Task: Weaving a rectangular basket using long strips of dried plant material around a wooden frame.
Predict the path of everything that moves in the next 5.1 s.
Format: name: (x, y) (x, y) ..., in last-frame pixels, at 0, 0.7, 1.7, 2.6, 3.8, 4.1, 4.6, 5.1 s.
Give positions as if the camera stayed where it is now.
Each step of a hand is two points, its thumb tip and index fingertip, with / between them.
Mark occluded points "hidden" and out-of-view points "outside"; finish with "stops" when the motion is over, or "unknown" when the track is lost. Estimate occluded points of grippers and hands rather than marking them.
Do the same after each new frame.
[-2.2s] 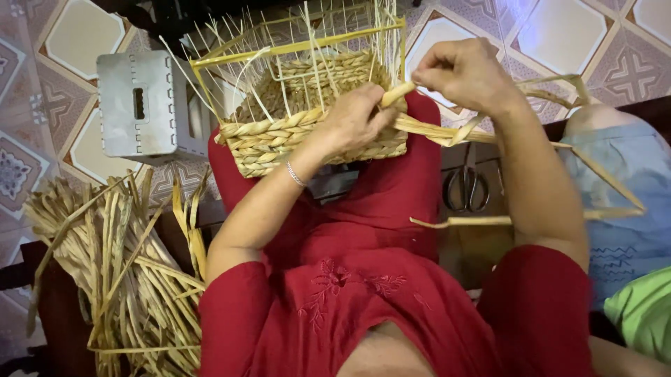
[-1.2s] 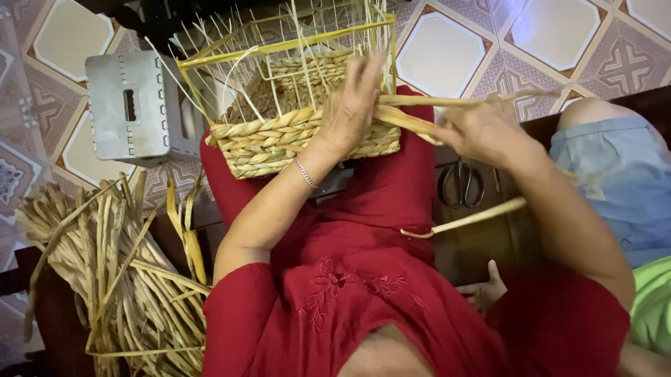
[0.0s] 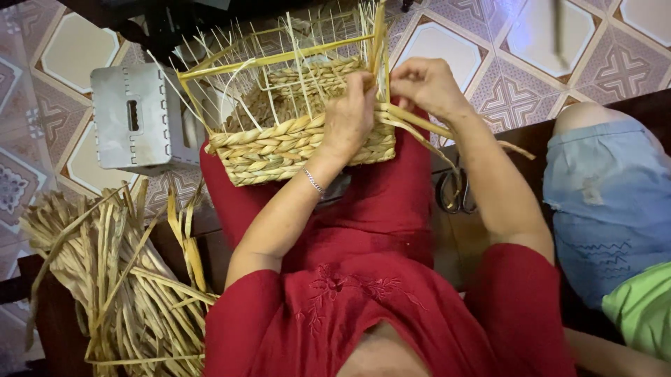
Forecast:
rectangular woven basket with frame: (294, 108) (293, 107) (292, 109) (348, 75) (333, 93) (324, 96) (328, 97) (324, 94)
long dried weaving strips: (404, 115) (402, 110) (425, 111) (359, 91) (294, 128) (321, 118) (331, 127) (338, 124)
left hand: (372, 87)/(365, 73) (381, 102)/(382, 99) (393, 104)/(381, 107) (276, 63)/(278, 80) (236, 121)/(235, 122) (234, 124)/(237, 127) (239, 144)/(223, 119) (239, 134)/(235, 119)
right hand: (394, 88)/(391, 86) (413, 75)/(403, 75) (462, 73)/(458, 71) (533, 49)/(512, 50) (227, 157)/(232, 147) (241, 129)/(238, 120) (256, 128)/(255, 120) (258, 126)/(250, 113)

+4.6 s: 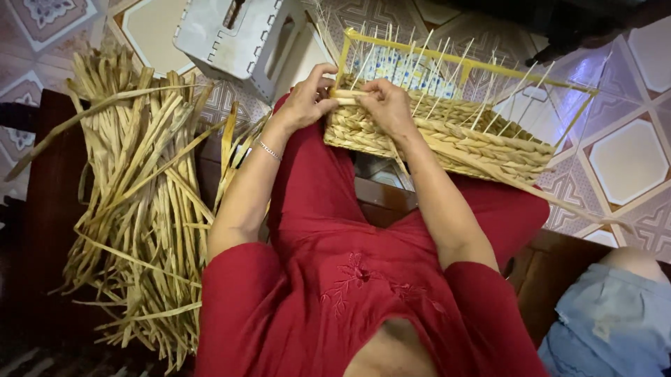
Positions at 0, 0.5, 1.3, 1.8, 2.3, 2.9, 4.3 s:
long dried weaving strips: (432, 141) (442, 143) (441, 138) (387, 140) (377, 133) (365, 140) (384, 116)
left hand: (336, 106)/(336, 74) (342, 97)/(348, 81) (335, 101)/(338, 76) (342, 104)/(338, 73) (336, 106)/(337, 67) (343, 92)/(335, 88) (354, 101)/(359, 86)
right hand: (360, 100)/(362, 92) (365, 100)/(365, 83) (358, 94)/(360, 91) (353, 87)/(348, 82) (360, 96)/(367, 100) (353, 111)/(367, 108) (388, 100)/(398, 103)

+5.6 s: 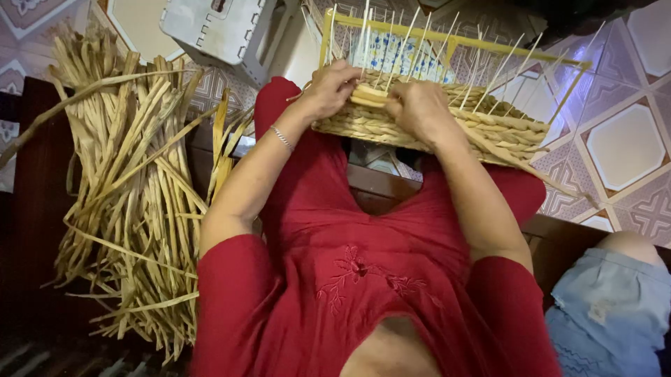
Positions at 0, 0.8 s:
left hand: (354, 91)/(360, 86) (355, 109)/(352, 104)
right hand: (385, 108)/(391, 111) (362, 80)/(363, 75)

